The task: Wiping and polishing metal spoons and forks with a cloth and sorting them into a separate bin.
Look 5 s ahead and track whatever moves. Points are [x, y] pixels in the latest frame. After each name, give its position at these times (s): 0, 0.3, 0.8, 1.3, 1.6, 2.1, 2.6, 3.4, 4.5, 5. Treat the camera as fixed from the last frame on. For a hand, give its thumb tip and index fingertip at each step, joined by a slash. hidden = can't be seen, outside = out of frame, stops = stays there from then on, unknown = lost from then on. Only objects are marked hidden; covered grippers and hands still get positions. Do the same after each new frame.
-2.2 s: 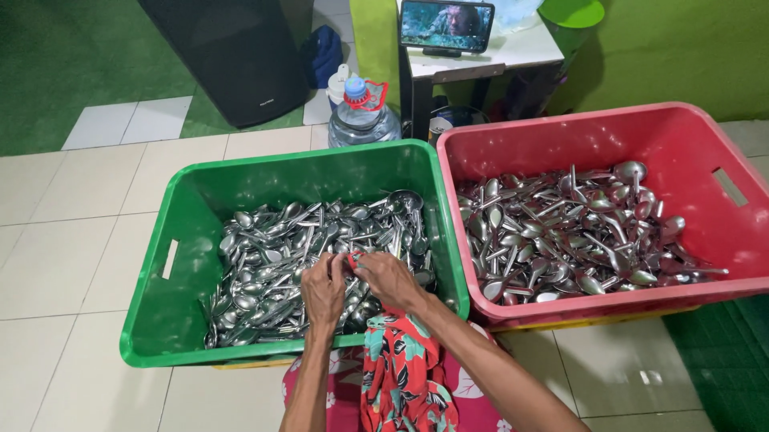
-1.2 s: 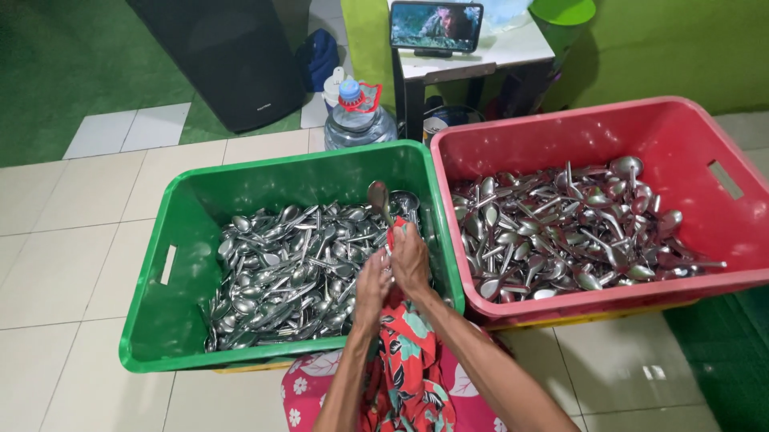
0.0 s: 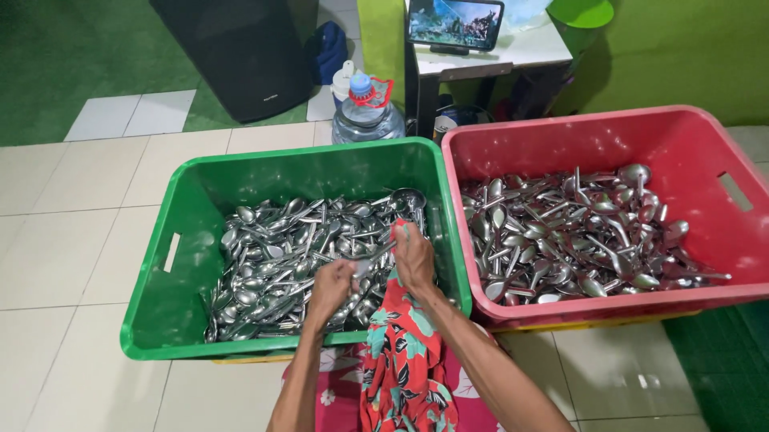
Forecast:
red floral cloth: [402, 348] [402, 346] [404, 346] [405, 349] [405, 349] [402, 365] [403, 362] [408, 369] [406, 363] [402, 366]
metal spoon: [367, 260] [368, 246] [393, 263] [391, 257] [359, 251] [338, 246] [356, 239] [365, 243] [440, 198] hidden
left hand: [356, 266]/[361, 269] [365, 258]/[371, 263] [390, 278]/[390, 284] [388, 271]/[391, 263] [350, 254]/[365, 247] [331, 248]/[343, 231] [352, 253]/[356, 246] [351, 252]/[364, 243] [439, 224]/[431, 196] unknown
right hand: [399, 228]/[395, 240] [373, 249]/[378, 252] [400, 229]/[406, 242] [394, 232]/[400, 249] [396, 240]/[391, 248] [362, 282]/[354, 285] [378, 254]/[370, 251] [365, 260]/[362, 254] [375, 269]/[375, 270] [369, 261]/[374, 262]

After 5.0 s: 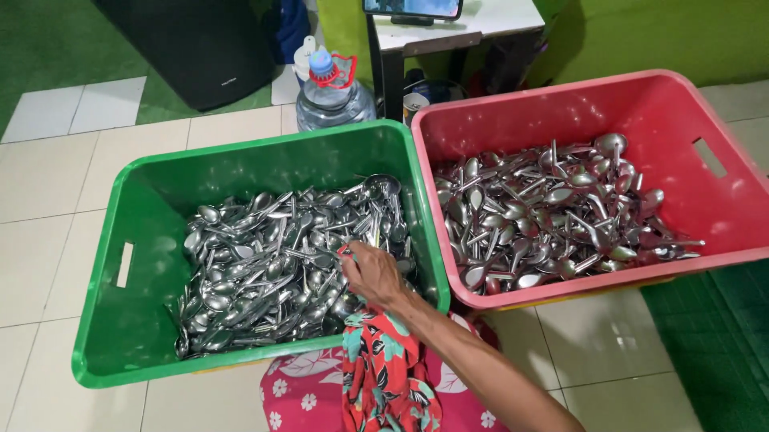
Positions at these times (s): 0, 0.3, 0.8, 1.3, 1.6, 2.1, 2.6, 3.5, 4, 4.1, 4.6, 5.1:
red floral cloth: [384, 362] [384, 356] [385, 332] [386, 313] [381, 320] [381, 347] [385, 361] [389, 361] [385, 355] [388, 353] [387, 346] [383, 359]
metal soup spoon: hidden hidden hidden hidden hidden [325, 227] [329, 227] [332, 233] [337, 233] [343, 233] [345, 222] [318, 231]
right hand: [344, 257]/[350, 257] [361, 244]/[367, 245] [387, 218]/[391, 212] [366, 228]/[366, 226] [364, 220]/[376, 209] [345, 220]/[343, 202] [335, 236]/[335, 237] [342, 230]/[344, 234] [361, 212]/[360, 207] [357, 213]/[357, 205] [363, 218]/[365, 212] [338, 230]/[335, 236]

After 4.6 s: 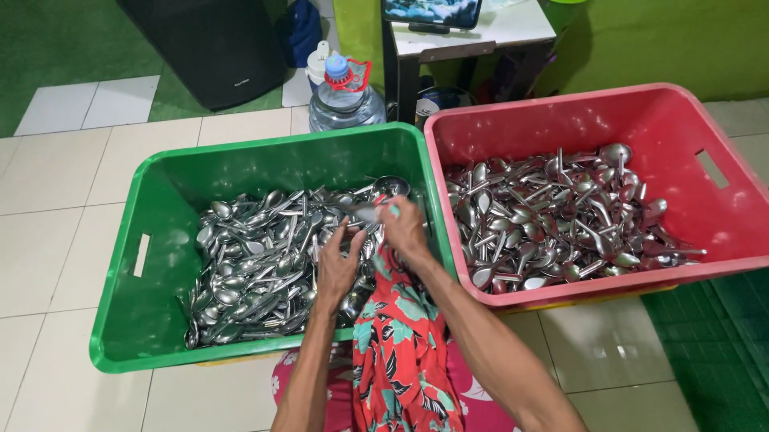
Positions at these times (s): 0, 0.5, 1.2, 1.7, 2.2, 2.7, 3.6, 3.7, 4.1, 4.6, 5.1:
red floral cloth: [399, 338] [397, 349] [399, 344] [395, 346] [395, 357] [400, 338] [401, 332] [398, 333] [398, 337] [396, 354] [399, 356]
metal soup spoon: [362, 215] [334, 224] [356, 237] [340, 224] [336, 228] [344, 225] [368, 178] [367, 178] [355, 191] [300, 223] [348, 222]
left hand: [362, 229]/[356, 228] [328, 237]/[340, 238] [348, 241]/[356, 252] [335, 242]/[339, 234] [336, 241]/[338, 230] [347, 245]/[355, 230] [392, 271]/[383, 264] [385, 266]/[378, 277] [349, 230]/[362, 229] [307, 233]/[323, 232] [344, 242]/[353, 251]
right hand: [379, 212]/[380, 206] [355, 223]/[352, 228] [370, 205]/[374, 207] [361, 219]/[350, 207] [354, 235]/[339, 219] [371, 214]/[361, 215] [376, 205]/[375, 216] [377, 204]/[376, 215] [364, 214]/[362, 224] [345, 241]/[345, 256] [352, 229]/[351, 230]

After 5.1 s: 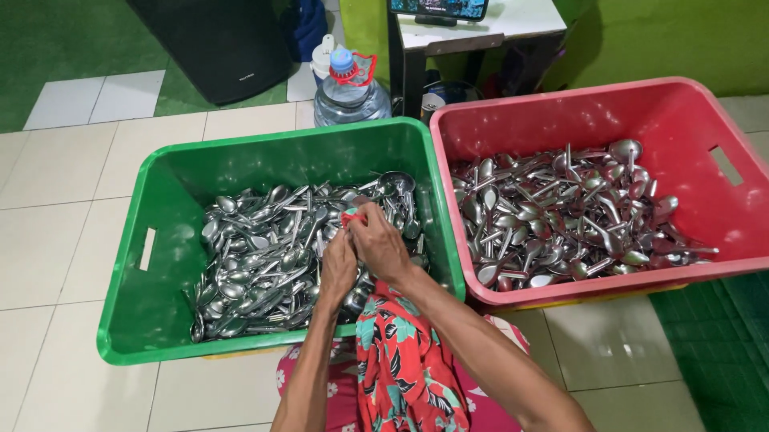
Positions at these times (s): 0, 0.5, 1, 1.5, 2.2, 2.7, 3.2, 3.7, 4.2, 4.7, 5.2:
red floral cloth: [401, 350] [402, 343] [402, 333] [403, 345] [401, 352] [401, 352] [402, 356] [400, 360] [404, 353] stops
metal soup spoon: [352, 216] [359, 223] [370, 222] [358, 217] [354, 212] [340, 208] [336, 212] [328, 213] [312, 225] [356, 225] [347, 229]
left hand: [347, 236]/[357, 245] [349, 237]/[361, 247] [361, 237]/[375, 248] [352, 235]/[357, 219] [344, 231]/[343, 210] [340, 233]/[337, 213] [323, 226]/[329, 208] [298, 226]/[318, 213] [312, 225]/[314, 212] [342, 228]/[359, 240] [354, 237]/[356, 221]
right hand: [356, 223]/[355, 224] [367, 207]/[370, 211] [391, 207]/[383, 184] [372, 211]/[368, 189] [362, 212]/[368, 188] [354, 218]/[354, 191] [344, 250]/[329, 235] [331, 264]/[332, 249] [354, 244]/[354, 236] [371, 207]/[363, 195] [356, 226]/[357, 228]

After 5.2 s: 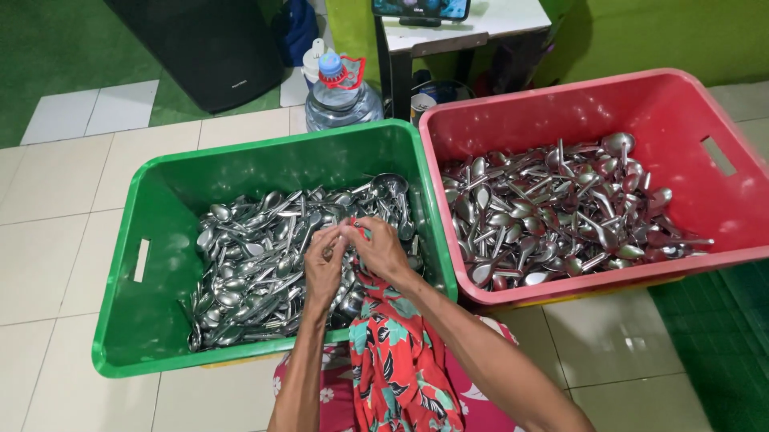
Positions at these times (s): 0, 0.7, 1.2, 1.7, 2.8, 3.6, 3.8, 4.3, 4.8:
red floral cloth: [396, 350] [395, 367] [393, 371] [395, 328] [399, 281] [391, 306] [391, 325] [390, 344] [395, 337]
metal soup spoon: [338, 233] [326, 236] [274, 253] hidden hidden hidden hidden hidden hidden
metal spoon: hidden hidden hidden hidden hidden [319, 209] [333, 228] [348, 231] [358, 238]
left hand: [346, 241]/[347, 224] [307, 232]/[328, 226] [253, 241]/[257, 240] [348, 209]/[344, 204] [317, 247]/[317, 242] [326, 215]/[330, 218] [332, 222]/[341, 221] [351, 235]/[349, 228] [360, 239]/[360, 237]
right hand: [347, 230]/[348, 231] [329, 248]/[323, 249] [345, 292]/[352, 299] [411, 201]/[414, 178] [434, 170]/[429, 170] [410, 176]/[406, 171] [383, 197]/[387, 177] [366, 221]/[356, 208] [389, 201]/[384, 190]

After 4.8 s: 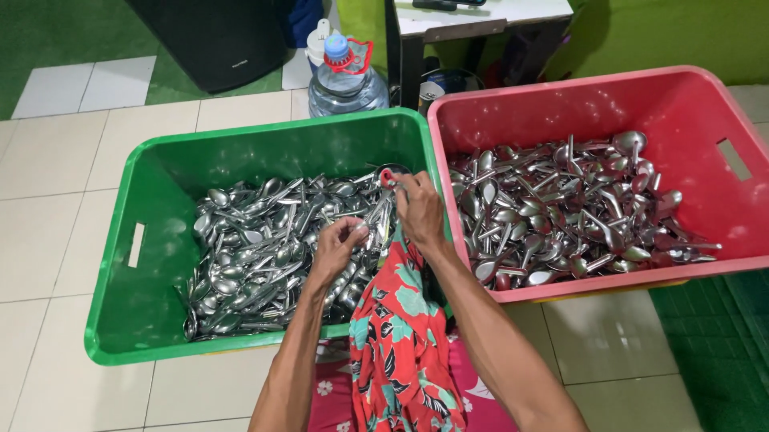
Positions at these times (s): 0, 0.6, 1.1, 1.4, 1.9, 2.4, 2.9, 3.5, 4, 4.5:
metal spoon: [364, 227] [347, 210] [353, 196] [348, 205] [334, 210] [319, 214] [362, 179] [376, 167] [319, 204] [365, 204]
left hand: [366, 228]/[366, 226] [337, 216]/[343, 203] [348, 219]/[338, 196] [353, 230]/[347, 197] [340, 218]/[327, 199] [322, 213]/[302, 198] [376, 225]/[362, 216] [376, 242]/[376, 224] [330, 213]/[348, 212] [355, 224]/[369, 237]
right hand: [399, 190]/[393, 179] [410, 179]/[412, 195] [387, 193]/[387, 191] [356, 225]/[352, 215] [358, 231]/[369, 236] [359, 240]/[374, 246] [376, 212]/[384, 221] [388, 201]/[395, 211] [355, 242]/[366, 247] [373, 206]/[380, 207]

